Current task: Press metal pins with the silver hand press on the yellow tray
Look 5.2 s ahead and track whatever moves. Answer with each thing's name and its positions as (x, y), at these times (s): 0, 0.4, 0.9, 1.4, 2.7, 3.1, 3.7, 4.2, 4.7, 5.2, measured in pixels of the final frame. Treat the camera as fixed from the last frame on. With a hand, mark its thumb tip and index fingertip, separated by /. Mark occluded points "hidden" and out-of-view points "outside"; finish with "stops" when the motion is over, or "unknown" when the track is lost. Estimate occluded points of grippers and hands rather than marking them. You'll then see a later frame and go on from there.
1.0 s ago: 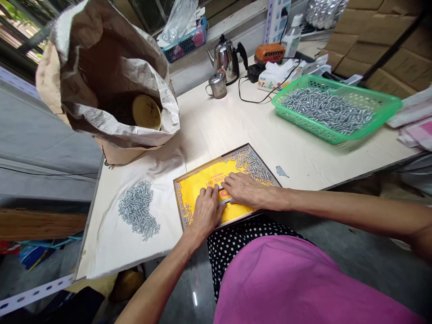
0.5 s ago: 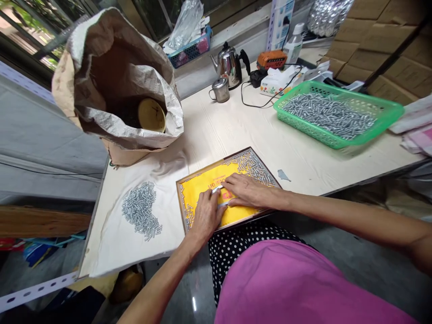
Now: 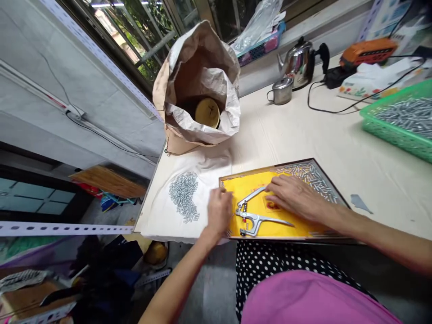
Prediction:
silver hand press: (252, 216) (251, 213) (253, 210) (272, 202) (257, 209) (258, 209) (256, 210) (264, 206) (267, 208) (252, 203)
small metal pin: hidden hidden (214, 196) (251, 212) (251, 221) (251, 222) (251, 223) hidden hidden hidden
left hand: (229, 198)/(231, 196) (191, 191)/(194, 193) (215, 197)/(214, 198) (255, 209)/(248, 212) (255, 220)/(249, 227) (257, 222)/(249, 230) (253, 222)/(249, 231) (268, 217)/(265, 194) (267, 214)/(264, 205) (263, 220)/(269, 218)
right hand: (267, 196)/(269, 196) (270, 217)/(270, 216) (273, 214)/(270, 217) (299, 208)/(293, 211) (284, 214)/(273, 213) (281, 216)/(273, 213) (270, 215)/(265, 190) (274, 216)/(270, 197) (275, 211)/(274, 207) (264, 187)/(262, 187)

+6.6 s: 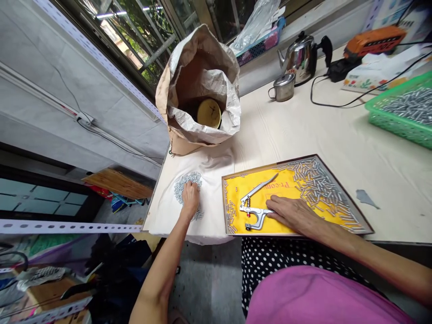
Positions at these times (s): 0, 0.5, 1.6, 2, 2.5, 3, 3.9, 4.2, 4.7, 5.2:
silver hand press: (254, 210) (253, 208) (254, 206) (256, 206) (257, 206) (258, 207) (270, 205) (271, 206) (263, 202) (261, 212)
left hand: (196, 188)/(198, 188) (196, 187)/(198, 189) (259, 215)/(251, 220) (260, 217)/(252, 223) (260, 216)/(252, 222) (263, 221)/(252, 225) (273, 211)/(269, 192) (271, 211)/(268, 204) (266, 215)/(271, 214) (247, 205)/(250, 200)
right hand: (269, 211)/(271, 212) (268, 212)/(271, 211) (273, 209)/(270, 210) (275, 208)/(271, 209) (275, 208)/(272, 210) (272, 211)/(267, 193) (278, 213)/(275, 193) (278, 207)/(279, 207) (272, 209)/(269, 194) (277, 187)/(278, 192)

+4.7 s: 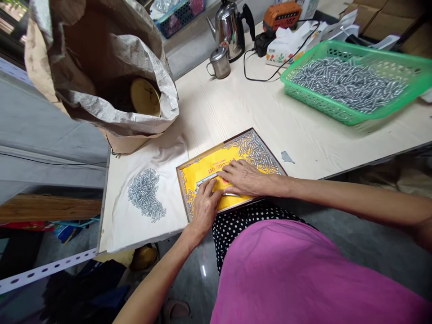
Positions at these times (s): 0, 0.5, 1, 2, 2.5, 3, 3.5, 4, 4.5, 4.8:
silver hand press: (216, 184) (215, 194) (220, 191) (216, 188) stops
left hand: (220, 196)/(225, 193) (201, 192)/(203, 186) (153, 189)/(156, 192) (214, 197)/(211, 203) (214, 200)/(212, 209) (212, 200)/(209, 208) (214, 200)/(212, 208) (212, 201)/(210, 208) (217, 201)/(213, 209) (217, 201)/(212, 210)
right hand: (224, 188)/(221, 175) (225, 167)/(228, 171) (229, 164)/(232, 167) (236, 188)/(228, 190) (234, 186)/(230, 189) (234, 186)/(229, 189) (234, 187)/(229, 190) (233, 188)/(229, 190) (234, 189)/(228, 188) (229, 192)/(216, 168)

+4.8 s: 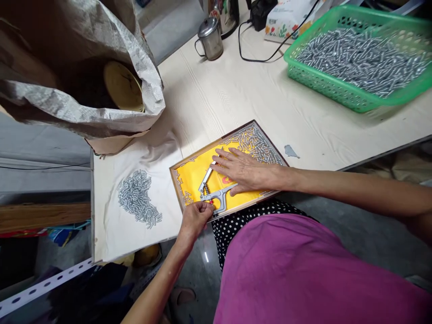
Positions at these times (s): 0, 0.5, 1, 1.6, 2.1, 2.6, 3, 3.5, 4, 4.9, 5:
silver hand press: (213, 192) (214, 192) (223, 186) (227, 187) (210, 185) (212, 196) (217, 193) (216, 194) (204, 176) (213, 192) (214, 192)
small metal pin: hidden hidden hidden hidden hidden hidden hidden (162, 189) (208, 214) (211, 207) (212, 206)
left hand: (216, 204)/(212, 213) (216, 204)/(212, 213) (227, 193)/(221, 171) (225, 192)/(224, 187) (224, 200)/(230, 197) (170, 195)/(174, 191) (144, 191)/(148, 191) (161, 193)/(162, 189) (213, 215)/(211, 217) (213, 203)/(210, 209) (215, 203)/(212, 210)
right hand: (229, 192)/(213, 168) (228, 191)/(222, 172) (230, 192)/(224, 174) (233, 187)/(232, 186) (222, 166)/(223, 169) (227, 168)/(231, 169) (231, 169)/(236, 169) (226, 195)/(230, 190) (222, 177)/(223, 178) (232, 191)/(230, 194) (233, 191)/(230, 194)

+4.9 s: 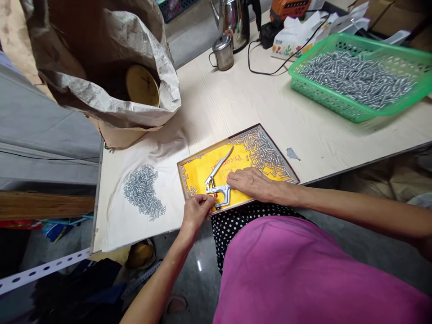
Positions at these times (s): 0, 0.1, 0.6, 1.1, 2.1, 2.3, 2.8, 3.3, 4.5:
silver hand press: (218, 187) (218, 187) (219, 187) (220, 188) (231, 178) (231, 180) (231, 180) (213, 186) (212, 177)
left hand: (218, 196)/(214, 203) (219, 196)/(216, 204) (220, 198)/(215, 207) (221, 199)/(217, 206) (234, 186)/(228, 169) (234, 184)/(229, 174) (233, 184)/(228, 180) (201, 185)/(202, 186) (207, 187)/(204, 195)
right hand: (236, 187)/(234, 190) (237, 187)/(234, 190) (238, 186)/(233, 190) (235, 187)/(223, 165) (236, 183)/(229, 167) (235, 181)/(236, 173) (234, 181)/(236, 180) (233, 180)/(229, 184) (231, 175)/(234, 178)

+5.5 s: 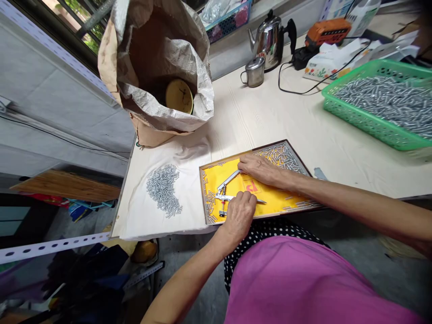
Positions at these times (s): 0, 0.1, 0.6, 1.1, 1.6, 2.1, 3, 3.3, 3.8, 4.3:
silver hand press: (228, 193) (227, 192) (242, 197) (239, 200) (235, 197) (241, 194) (242, 193) (242, 194) (241, 194) (248, 190)
small metal pin: hidden hidden hidden hidden (195, 179) (236, 202) (240, 207) (241, 207) (239, 208) hidden
left hand: (249, 204)/(252, 203) (249, 204)/(252, 204) (207, 189)/(208, 188) (175, 179)/(176, 181) (196, 180)/(193, 182) (242, 202)/(235, 205) (245, 204)/(239, 210) (248, 205)/(239, 212) (244, 206)/(239, 213) (251, 199)/(248, 176)
right hand: (243, 170)/(243, 175) (242, 169)/(244, 174) (256, 168)/(258, 171) (251, 177)/(248, 177) (251, 204)/(245, 205) (259, 196)/(254, 197) (259, 195)/(253, 196) (255, 199)/(252, 193) (256, 197)/(250, 174) (256, 197)/(251, 180)

